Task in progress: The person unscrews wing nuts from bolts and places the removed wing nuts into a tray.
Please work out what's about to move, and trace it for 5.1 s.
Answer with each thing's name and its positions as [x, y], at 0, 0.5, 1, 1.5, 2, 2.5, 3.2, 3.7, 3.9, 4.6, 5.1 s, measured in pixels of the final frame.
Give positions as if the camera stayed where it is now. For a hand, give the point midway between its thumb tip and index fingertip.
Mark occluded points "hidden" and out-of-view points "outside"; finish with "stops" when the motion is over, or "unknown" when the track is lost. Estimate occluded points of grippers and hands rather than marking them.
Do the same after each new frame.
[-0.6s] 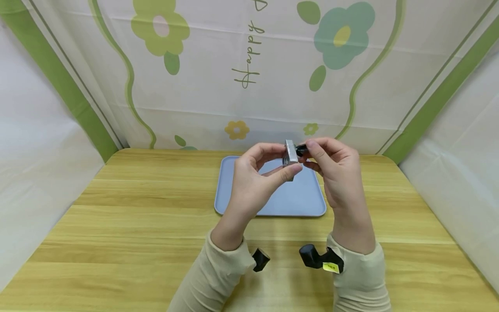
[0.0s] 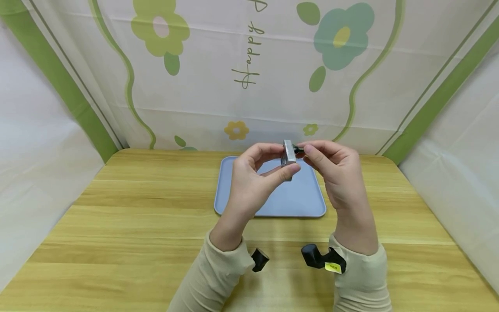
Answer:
right hand: [304, 146] [301, 149] [300, 149] [309, 141] [310, 141] [308, 144] [304, 146] [302, 148] [301, 150] [316, 139] [311, 141]

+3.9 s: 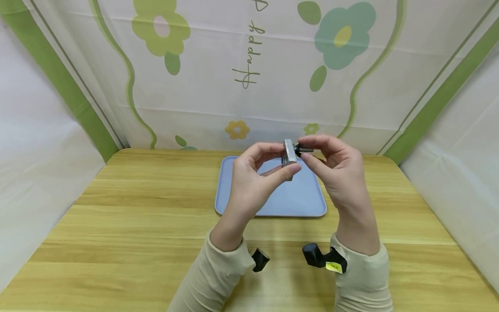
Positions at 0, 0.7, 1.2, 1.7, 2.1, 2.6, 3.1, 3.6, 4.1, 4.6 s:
right hand: [301, 149] [317, 139] [312, 141] [308, 144] [306, 146] [303, 149] [304, 149] [314, 140] [310, 142] [307, 146]

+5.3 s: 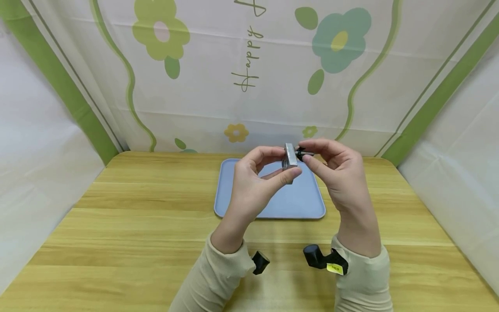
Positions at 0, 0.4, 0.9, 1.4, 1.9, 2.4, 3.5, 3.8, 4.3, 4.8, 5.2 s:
right hand: [302, 152] [303, 151] [314, 143] [308, 144] [307, 148] [303, 149] [318, 141] [314, 142] [312, 144] [304, 150] [301, 153]

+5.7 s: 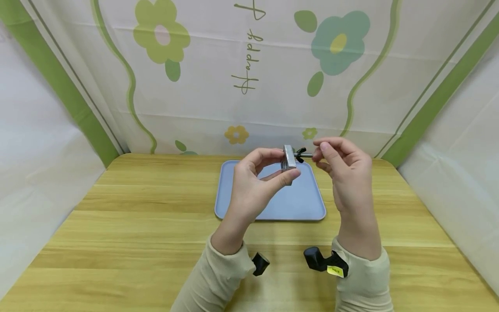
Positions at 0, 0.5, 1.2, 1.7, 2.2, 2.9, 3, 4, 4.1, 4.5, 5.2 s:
right hand: [317, 144] [312, 144] [305, 149] [302, 153] [304, 156] [310, 146] [310, 147] [305, 151] [305, 152] [304, 152] [314, 146]

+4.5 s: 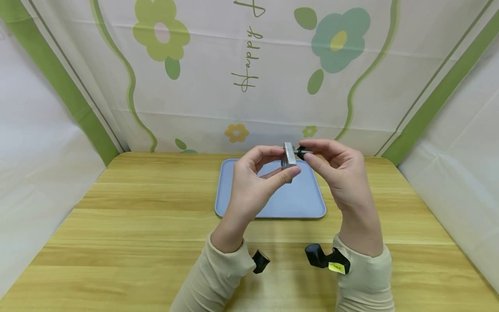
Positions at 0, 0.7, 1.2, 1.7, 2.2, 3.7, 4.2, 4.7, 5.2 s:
right hand: [304, 150] [313, 143] [312, 141] [308, 146] [305, 149] [317, 142] [313, 142] [307, 147] [305, 149]

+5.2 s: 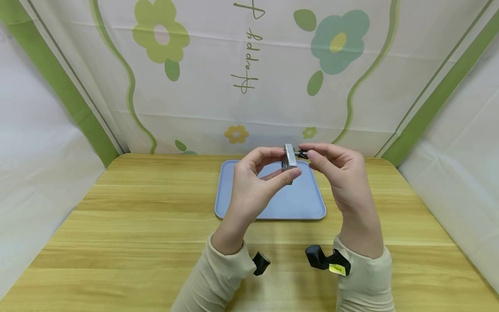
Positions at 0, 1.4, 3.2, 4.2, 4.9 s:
right hand: [305, 150] [313, 146] [305, 152] [313, 144] [308, 149]

